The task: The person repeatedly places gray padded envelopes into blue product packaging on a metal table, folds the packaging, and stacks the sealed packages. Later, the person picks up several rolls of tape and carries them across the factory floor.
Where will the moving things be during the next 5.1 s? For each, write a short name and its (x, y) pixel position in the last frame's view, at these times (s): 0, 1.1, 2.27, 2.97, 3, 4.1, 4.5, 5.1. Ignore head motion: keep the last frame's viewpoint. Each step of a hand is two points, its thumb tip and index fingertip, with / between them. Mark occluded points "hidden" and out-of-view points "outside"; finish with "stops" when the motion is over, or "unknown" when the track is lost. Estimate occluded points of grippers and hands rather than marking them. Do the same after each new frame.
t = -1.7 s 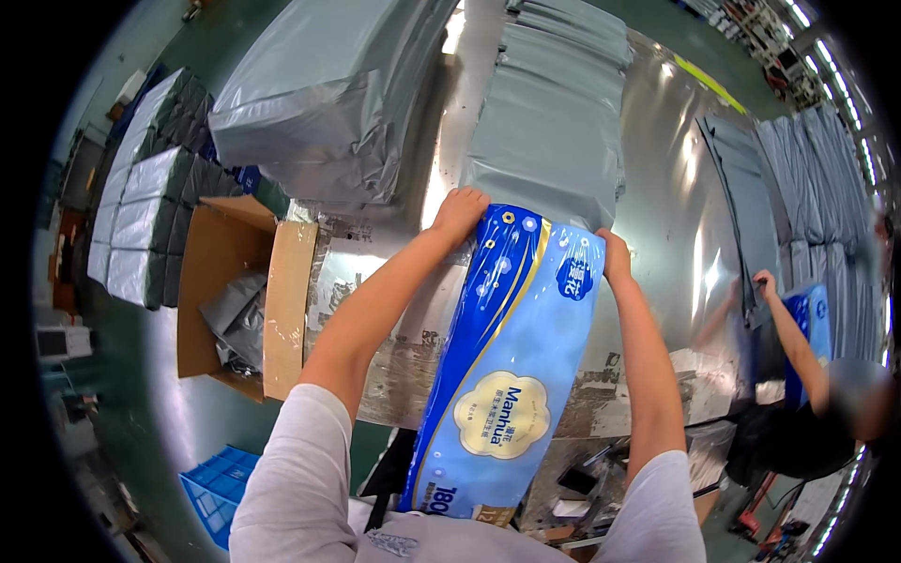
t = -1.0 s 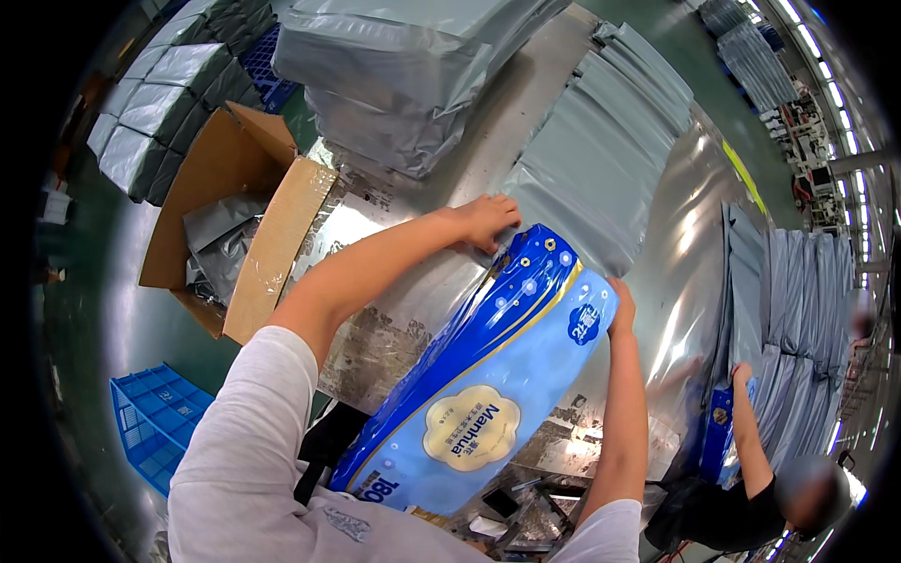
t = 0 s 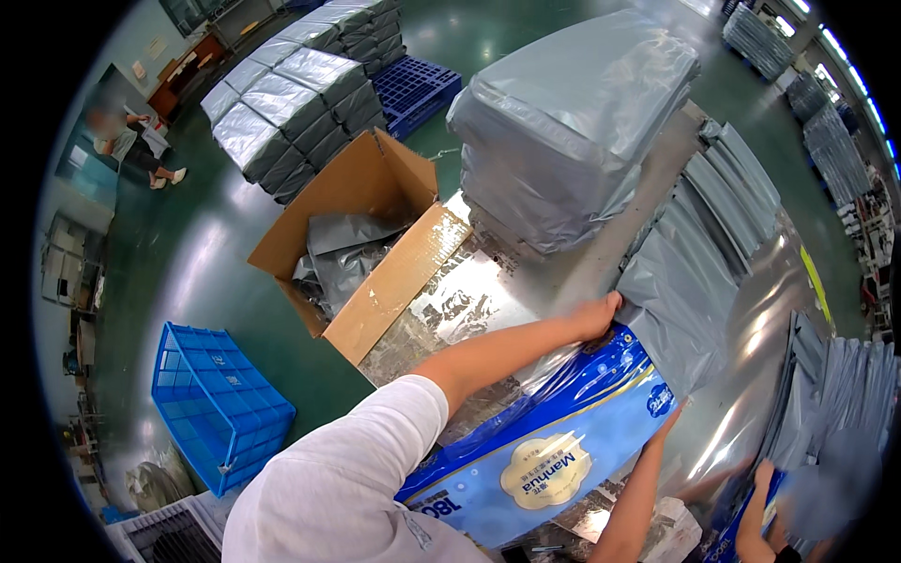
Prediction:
blue tissue pack: (560, 436) (559, 415) hidden hidden hidden hidden hidden hidden
gray plastic mailer bag: (679, 307) (658, 339) (642, 349) (660, 342) (662, 341) (678, 49) (627, 42) (627, 42)
stack of flat gray mailer bags: (704, 239) (704, 239) (704, 239) (704, 239) (704, 239) (704, 239) (704, 239) (688, 259)
left hand: (611, 320)/(613, 309) (519, 389)/(504, 384) (342, 295)/(342, 277) (499, 366)/(520, 372) (503, 363)/(520, 365) (490, 7)/(529, 38) (443, 98)/(452, 95) (578, 317)/(588, 302)
right hand: (670, 395)/(671, 387) (576, 459)/(576, 466) (543, 487)/(536, 482) (587, 479)/(588, 464) (592, 476)/(594, 462) (730, 203)/(702, 178) (594, 292)/(586, 278) (685, 276)/(694, 267)

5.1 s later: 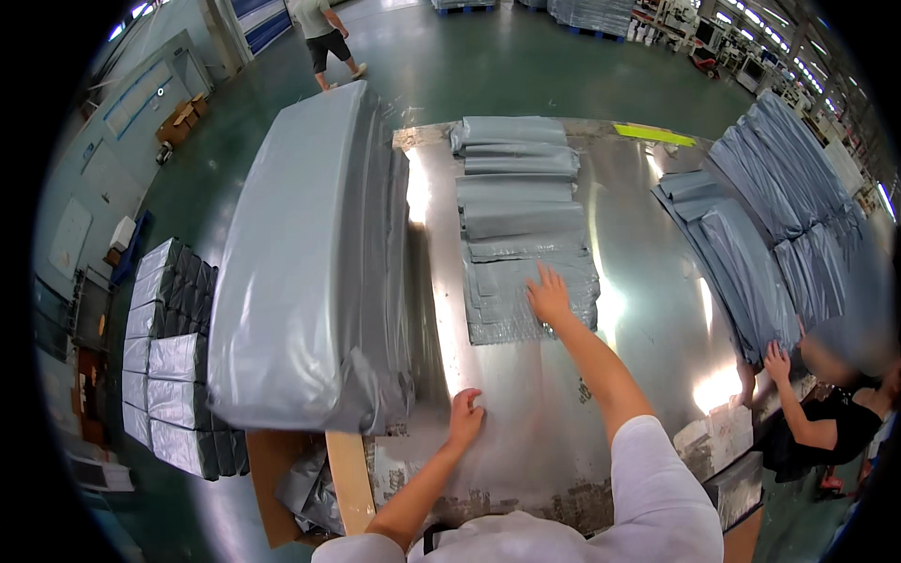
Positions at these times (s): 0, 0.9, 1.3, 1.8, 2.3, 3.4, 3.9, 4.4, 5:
stack of flat gray mailer bags: (527, 267) (525, 264) (520, 302) (514, 298) stops
blue tissue pack: hidden hidden hidden hidden hidden (710, 531) (616, 516) (571, 457) (531, 470)
gray plastic mailer bag: (528, 281) (527, 279) (524, 327) (515, 326) (515, 326) (515, 326) (515, 326) (515, 326) (521, 306)
left hand: (479, 409)/(476, 392) (482, 318)/(464, 297) (483, 384)/(461, 357) (483, 425)/(487, 403) (491, 420)/(494, 398) (500, 505)/(506, 487) (533, 483)/(524, 464) (533, 459)/(513, 441) (476, 374)/(478, 359)
right hand: (530, 294)/(531, 280) (526, 352)/(525, 339) (573, 441)/(578, 426) (587, 508)/(598, 489) (651, 511)/(670, 495) (662, 491)/(662, 484) (583, 389)/(591, 363) (597, 429)/(605, 416) (573, 349)/(572, 342)

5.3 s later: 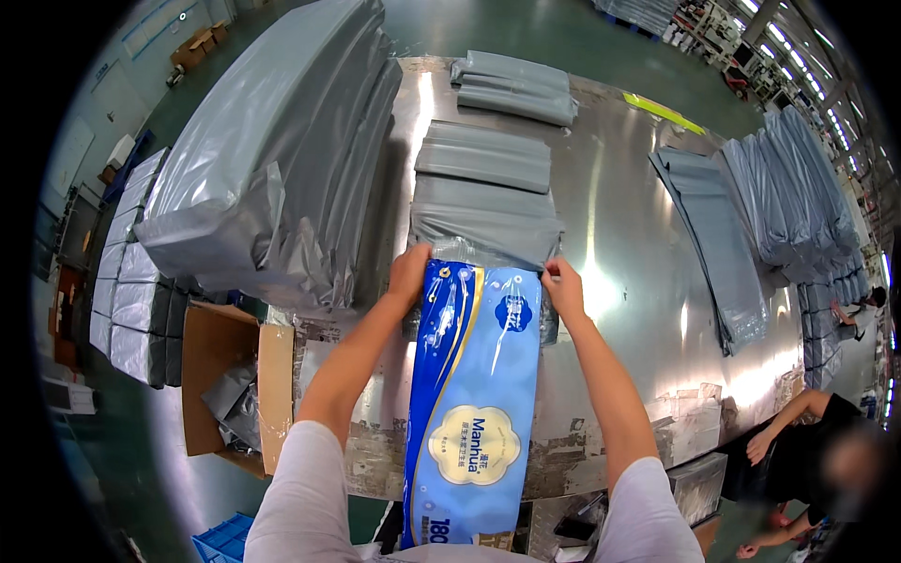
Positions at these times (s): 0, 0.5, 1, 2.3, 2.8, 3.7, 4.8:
blue tissue pack: (473, 401) (473, 401) (455, 513) hidden hidden hidden hidden
gray plastic mailer bag: (486, 225) (481, 240) (470, 369) (473, 343) (467, 329) (477, 298) (280, 87)
left hand: (426, 260)/(427, 257) (410, 299)/(408, 301) (399, 504)/(396, 501) (459, 487)/(458, 477) (276, 440)/(279, 442) (373, 425)/(379, 416) (116, 344)/(149, 262)
right hand: (545, 278)/(548, 273) (531, 319)/(537, 320) (507, 516)/(514, 512) (498, 480)/(495, 484) (512, 478)/(505, 478) (533, 437)/(531, 428) (376, 355)/(367, 281)

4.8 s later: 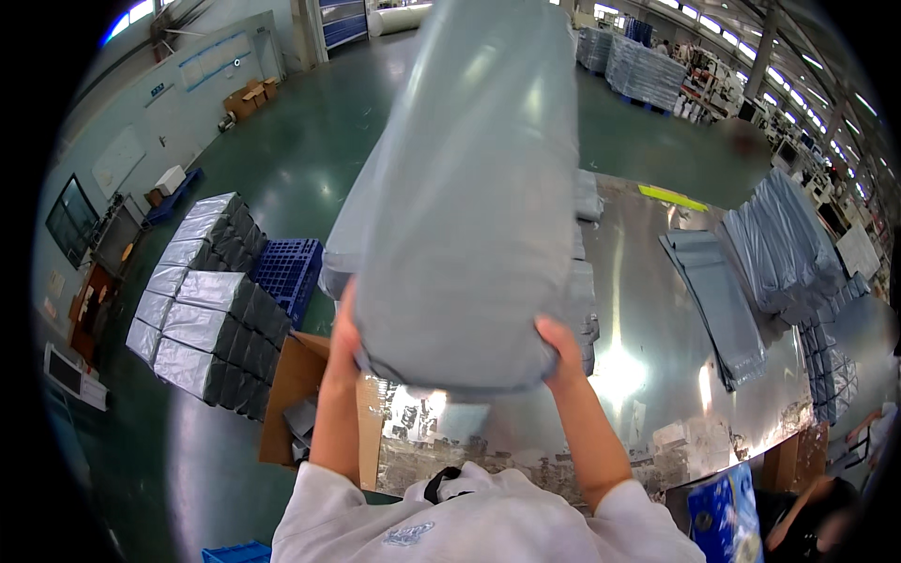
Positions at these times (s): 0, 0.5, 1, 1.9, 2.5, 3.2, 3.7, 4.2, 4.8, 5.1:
gray plastic mailer bag: (472, 204) (382, 175) (401, 164) stops
left hand: (354, 318)/(371, 279) (284, 241)/(296, 227) (491, 459)/(492, 469) (505, 443)/(498, 475) stops
right hand: (540, 327)/(520, 307) (422, 339)/(436, 309) (585, 477)/(572, 484) (583, 469)/(563, 483) (584, 468)/(563, 482) (585, 469)/(565, 483) (585, 469)/(565, 483) (585, 469)/(564, 483) (611, 472)/(614, 472) (705, 487)/(708, 486)

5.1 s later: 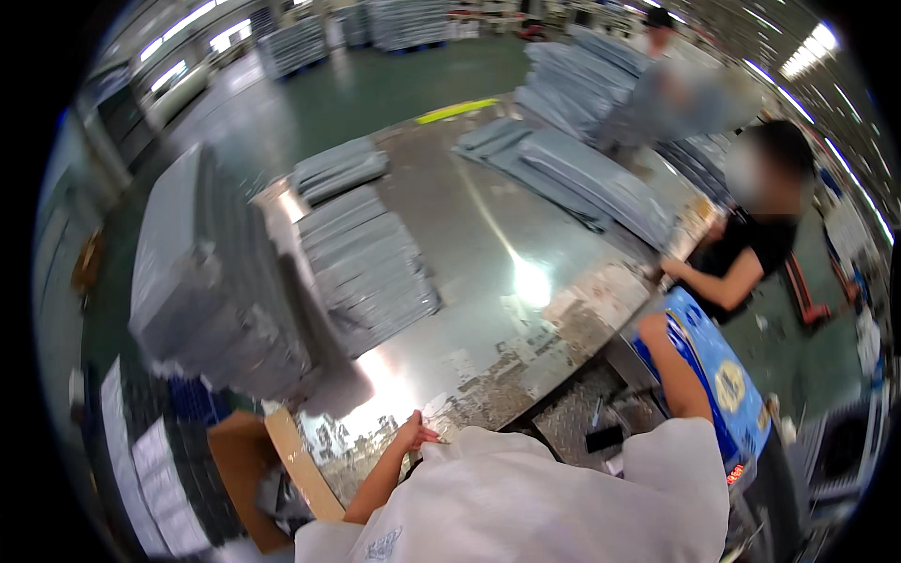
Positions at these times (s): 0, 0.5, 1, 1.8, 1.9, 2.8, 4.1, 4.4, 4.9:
blue tissue pack: (711, 380) (514, 347) (427, 337) (403, 364) (403, 364) (403, 364) hidden hidden hidden
gray plastic mailer bag: (374, 284) (374, 284) (374, 284) (374, 284) (340, 251) (346, 254) (369, 318) stops
left hand: (411, 415)/(430, 440) (426, 410)/(439, 423) (416, 369)/(407, 366) (335, 353)/(335, 352) (325, 328)/(322, 321) (329, 313)/(330, 315) (432, 424)/(429, 417) (453, 406)/(449, 404) (447, 405)/(442, 401)
right hand: (630, 325)/(633, 322) (480, 317)/(482, 316) (429, 264)/(435, 253) (414, 283)/(420, 284) (399, 265)/(401, 261) (403, 276)/(408, 276) (474, 402)/(479, 406) (466, 402)/(464, 408) (457, 402)/(457, 407)

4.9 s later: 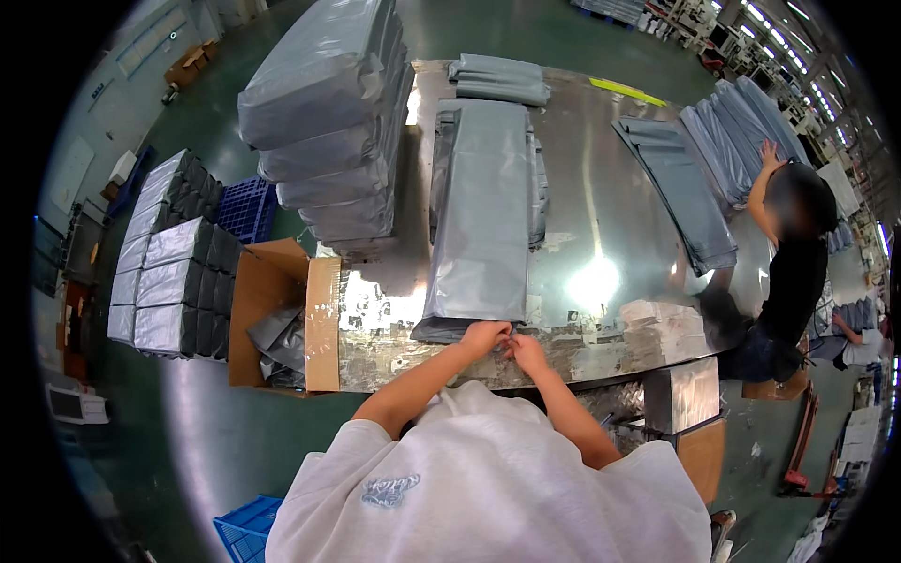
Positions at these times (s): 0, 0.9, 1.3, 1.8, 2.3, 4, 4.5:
gray plastic mailer bag: (481, 218) (484, 218) (485, 198) (488, 193) (471, 92) (306, 17) (306, 17)
left hand: (504, 339)/(502, 332) (421, 317)/(448, 309) (420, 284)/(419, 286) (452, 243)/(451, 243) (401, 232)/(383, 173) (417, 337)/(421, 340) (475, 336)/(466, 360)
right hand: (511, 342)/(507, 346) (535, 327)/(511, 318) (539, 293)/(539, 298) (533, 247)/(521, 253) (550, 213)/(535, 186) (520, 334)/(523, 325) (557, 384)/(567, 376)

